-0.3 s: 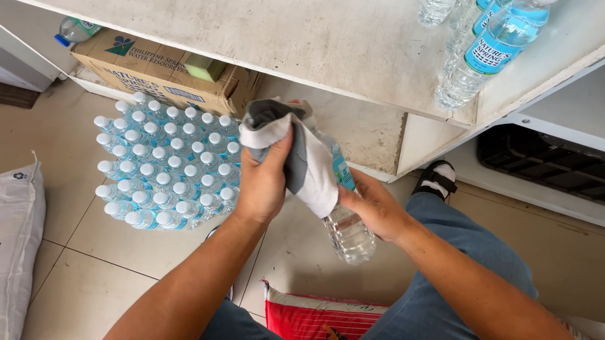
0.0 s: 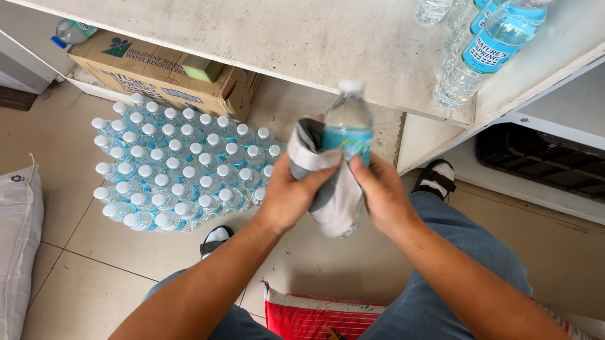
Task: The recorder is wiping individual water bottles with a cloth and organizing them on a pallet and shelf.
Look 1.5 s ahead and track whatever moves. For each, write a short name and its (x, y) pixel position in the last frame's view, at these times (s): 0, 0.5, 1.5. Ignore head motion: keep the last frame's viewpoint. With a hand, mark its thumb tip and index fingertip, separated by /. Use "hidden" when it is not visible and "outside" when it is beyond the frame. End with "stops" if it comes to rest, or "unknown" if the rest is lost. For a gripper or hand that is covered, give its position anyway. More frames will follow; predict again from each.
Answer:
clear water bottle with blue label: (346, 154) (399, 126) (338, 182)
grey and white cloth: (326, 184) (360, 220) (309, 167)
left hand: (344, 168)/(329, 145) (385, 201)/(369, 191) (323, 139)/(307, 136)
right hand: (354, 158)/(337, 161) (429, 114)/(389, 113) (323, 205)/(321, 172)

